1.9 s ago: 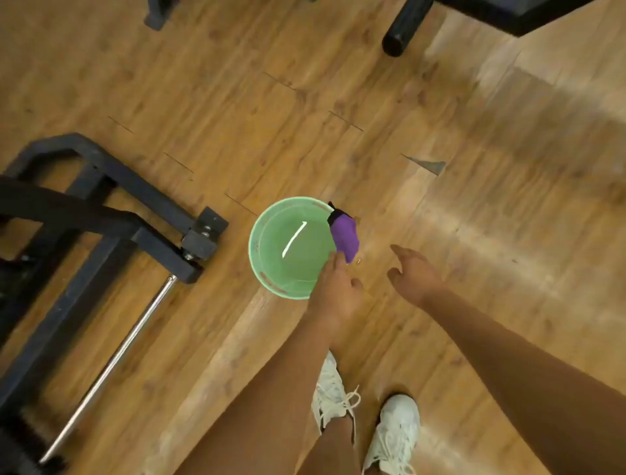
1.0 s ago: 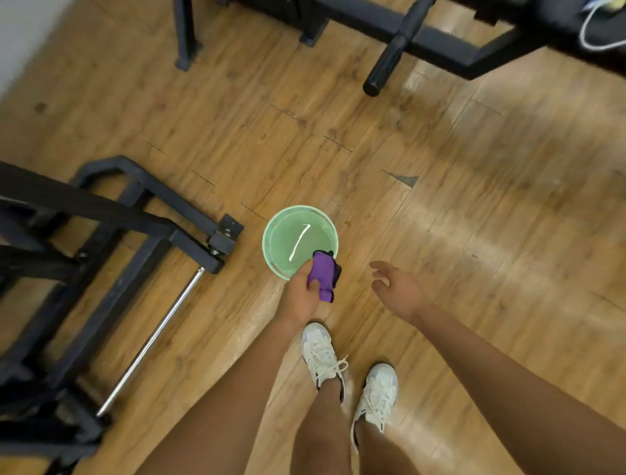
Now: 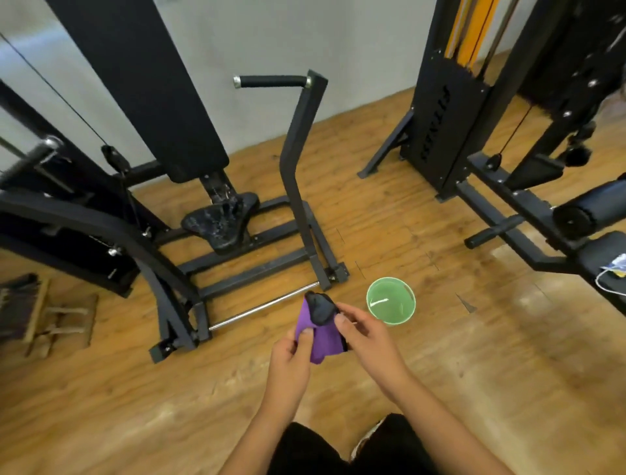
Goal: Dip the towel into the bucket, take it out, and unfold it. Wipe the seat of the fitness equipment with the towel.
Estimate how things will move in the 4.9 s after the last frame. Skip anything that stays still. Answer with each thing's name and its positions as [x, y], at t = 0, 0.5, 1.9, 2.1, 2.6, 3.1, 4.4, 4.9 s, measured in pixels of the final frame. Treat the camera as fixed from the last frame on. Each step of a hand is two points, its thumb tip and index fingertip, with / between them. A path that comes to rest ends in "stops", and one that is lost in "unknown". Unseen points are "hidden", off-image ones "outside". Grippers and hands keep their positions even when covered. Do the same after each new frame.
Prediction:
purple and dark gray towel: [322, 325] [183, 338] [159, 256] [170, 232] [183, 206] [145, 180] [134, 154] [156, 133]
left hand: [307, 327]/[322, 334] [183, 352]/[185, 337] [121, 251]/[124, 233] [128, 223]/[132, 205] [148, 182]/[156, 172] [117, 153]/[118, 137] [113, 152]/[134, 157] [150, 139]/[158, 139]
right hand: [336, 317]/[331, 303] [205, 328]/[189, 323] [203, 232]/[204, 237] [216, 213]/[226, 217] [236, 226]/[218, 197] [184, 209]/[180, 182] [149, 150]/[146, 145] [169, 133]/[156, 123]

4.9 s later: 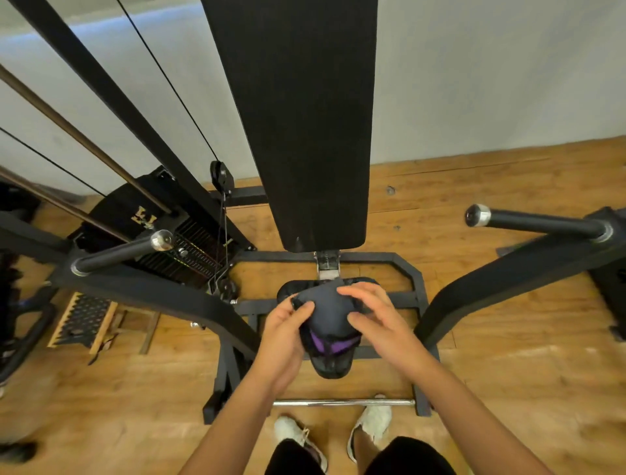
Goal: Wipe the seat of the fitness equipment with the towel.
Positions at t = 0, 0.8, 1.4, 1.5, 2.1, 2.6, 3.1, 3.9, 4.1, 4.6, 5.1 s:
purple and dark gray towel: [331, 315] [336, 282] [384, 299] [383, 288] [371, 281] [373, 293] [373, 294] [361, 278] [362, 278] [359, 276] [341, 279]
left hand: [312, 305]/[319, 293] [335, 306]/[339, 272] [323, 310]/[325, 295] [322, 303]/[321, 287] [319, 295]/[311, 284] stops
right hand: [348, 314]/[334, 291] [345, 277]/[344, 274] [380, 305]/[380, 293] [385, 294]/[381, 280] [368, 285]/[369, 276] [375, 303]/[376, 286] [374, 300]/[377, 288] [366, 277]/[358, 272] [368, 279]/[361, 272] [364, 277]/[355, 271] [347, 279]/[338, 275]

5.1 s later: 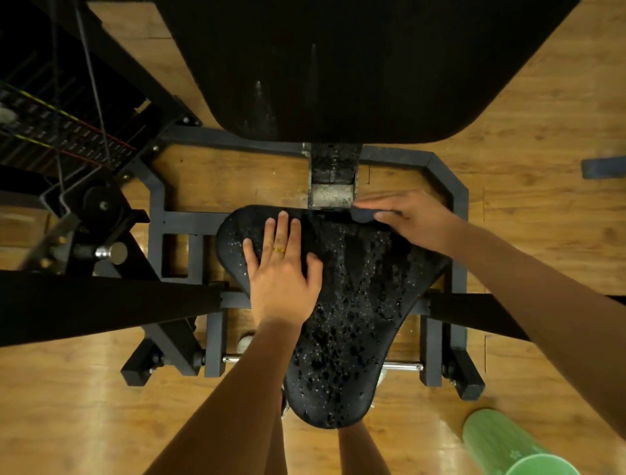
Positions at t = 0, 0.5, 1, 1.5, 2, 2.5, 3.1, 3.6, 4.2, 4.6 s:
purple and dark gray towel: [363, 214] [318, 214] [320, 209] [321, 208] [302, 209] [230, 218] [409, 210] [430, 228] [425, 262] [417, 267]
left hand: [308, 253]/[292, 221] [308, 252]/[289, 221] [308, 251]/[287, 221] [294, 272]/[267, 240] stops
right hand: [378, 216]/[357, 202] [328, 214]/[309, 200] [332, 210]/[315, 198] [333, 210]/[315, 196] [315, 212]/[295, 198] [242, 212]/[219, 208] [422, 221]/[409, 198] [432, 224]/[432, 208] [426, 277]/[437, 253] [422, 282]/[429, 258]

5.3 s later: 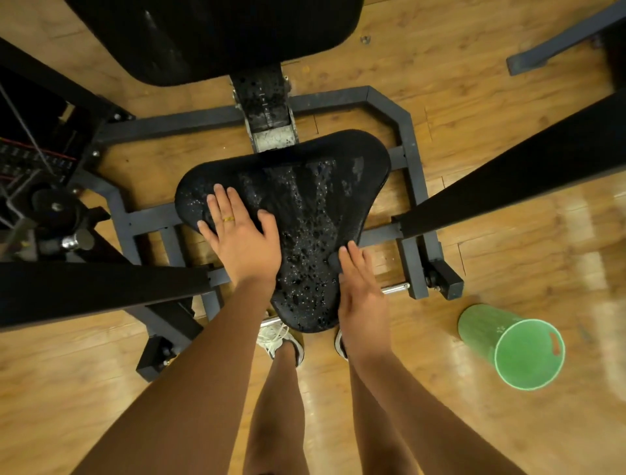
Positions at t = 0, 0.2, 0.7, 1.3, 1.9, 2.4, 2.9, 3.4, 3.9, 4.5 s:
purple and dark gray towel: [335, 261] [340, 247] [327, 287] [310, 335] [303, 314] [306, 292] [279, 282] [242, 254] [208, 225] [188, 206]
left hand: [256, 211]/[226, 190] [256, 211]/[226, 190] [256, 211]/[226, 190] [256, 214]/[228, 190] [271, 332]/[253, 314] [308, 292]/[281, 278] [287, 274]/[245, 261] [243, 264]/[224, 237] [213, 227]/[189, 211] [186, 208]/[171, 193]
right hand: [344, 279]/[343, 245] [347, 257]/[350, 229] [345, 298]/[336, 264] [339, 347]/[305, 318] [320, 334]/[306, 284] [305, 191]/[312, 162] stops

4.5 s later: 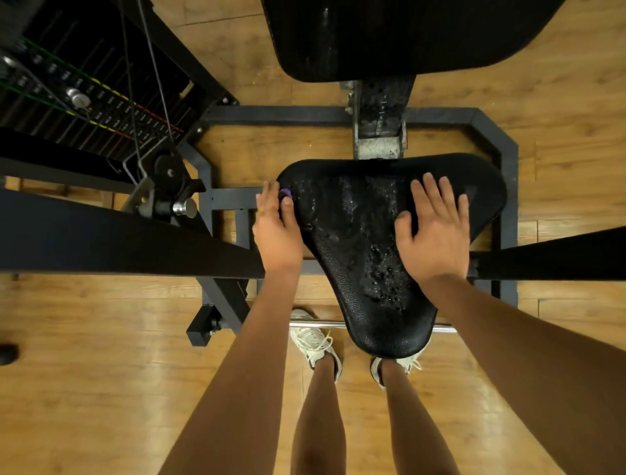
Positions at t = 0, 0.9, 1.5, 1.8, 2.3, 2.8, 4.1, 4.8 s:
purple and dark gray towel: [286, 198] [298, 222] [306, 210] [305, 184] [311, 213] [322, 232] [338, 261] [363, 287]
left hand: [284, 200]/[272, 183] [296, 228]/[288, 202] [300, 215]/[297, 190] [299, 189]/[294, 165] [306, 220]/[300, 192] [315, 242]/[313, 214] [335, 278]/[329, 246] [354, 306]/[351, 269]

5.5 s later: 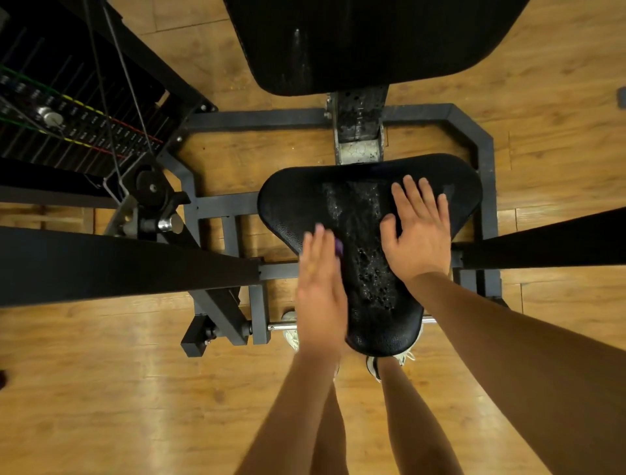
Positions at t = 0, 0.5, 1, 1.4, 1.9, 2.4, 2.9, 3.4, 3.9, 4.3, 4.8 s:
purple and dark gray towel: [337, 248] [340, 241] [348, 249] [344, 244] [339, 236] [357, 257] [361, 252] [343, 269] [356, 279] [367, 288] [381, 299]
left hand: [332, 263]/[326, 232] [330, 258]/[333, 225] [337, 268]/[337, 234] [335, 253]/[336, 222] [327, 259]/[327, 221] [342, 282]/[344, 241] [346, 273]/[345, 235] [302, 175]/[287, 154] [301, 177]/[288, 155] [304, 183]/[287, 160] [303, 183]/[285, 160]
right hand: [393, 213]/[400, 183] [393, 213]/[401, 183] [393, 214]/[400, 183] [393, 212]/[400, 183] [395, 212]/[401, 182] [394, 213]/[400, 183] [394, 214]/[400, 184] [382, 224]/[380, 202] [336, 289]/[328, 251] [363, 321]/[340, 279] [398, 326]/[385, 282]

